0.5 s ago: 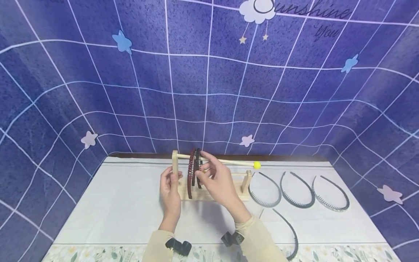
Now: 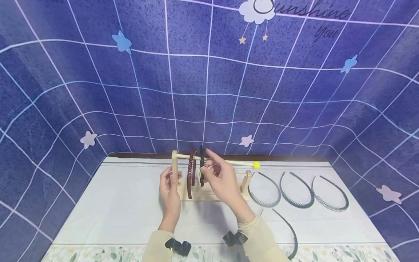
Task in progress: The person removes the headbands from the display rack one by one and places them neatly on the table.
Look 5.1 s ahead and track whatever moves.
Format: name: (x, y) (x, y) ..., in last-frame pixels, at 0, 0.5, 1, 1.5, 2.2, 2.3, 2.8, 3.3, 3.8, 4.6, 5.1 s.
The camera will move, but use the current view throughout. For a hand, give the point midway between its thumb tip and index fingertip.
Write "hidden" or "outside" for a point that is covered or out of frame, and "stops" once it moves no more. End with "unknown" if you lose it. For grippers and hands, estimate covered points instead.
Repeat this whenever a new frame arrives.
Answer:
black toothed headband: (202, 164) (207, 161) (215, 155) (222, 152) (233, 151) (235, 151) (246, 152) (257, 151) (269, 153) (283, 168) (288, 178)
right hand: (199, 159) (205, 155) (214, 150) (222, 146) (233, 146) (235, 146) (248, 147) (261, 146) (273, 148) (285, 165) (291, 177)

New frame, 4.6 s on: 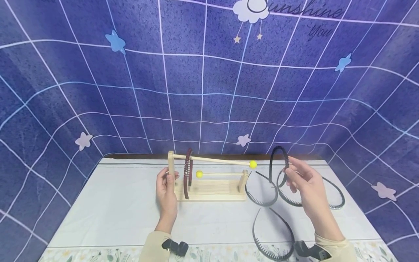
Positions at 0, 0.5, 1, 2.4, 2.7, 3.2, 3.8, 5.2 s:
black toothed headband: (279, 167) (285, 177) (292, 187) (309, 217) (316, 224) (320, 237) (318, 238) (317, 238)
right hand: (281, 164) (288, 176) (294, 192) (319, 235) (325, 245) (336, 261) (330, 260) (303, 222)

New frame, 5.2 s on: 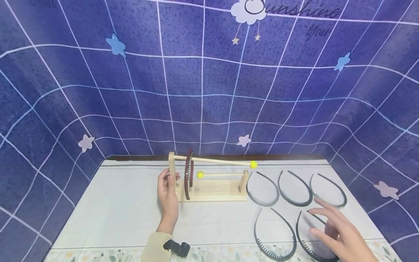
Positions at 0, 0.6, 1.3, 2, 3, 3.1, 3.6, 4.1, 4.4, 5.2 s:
dark red toothed headband: (189, 173) (189, 173) (189, 173) (189, 173) (189, 173) (189, 173) (188, 173) (188, 173) (190, 171) (204, 158)
right hand: (305, 222) (268, 193) (235, 185) (211, 178) (185, 171) (183, 171) (182, 171) (181, 170) (183, 168) (198, 157)

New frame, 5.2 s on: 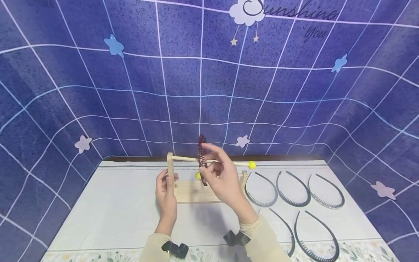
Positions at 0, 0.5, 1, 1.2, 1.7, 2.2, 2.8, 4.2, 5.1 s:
dark red toothed headband: (202, 159) (213, 153) (230, 152) (238, 150) (254, 151) (269, 160) (286, 175) (321, 198) (351, 221)
right hand: (197, 157) (208, 157) (227, 157) (236, 155) (254, 156) (270, 163) (287, 169) (328, 210) (361, 240)

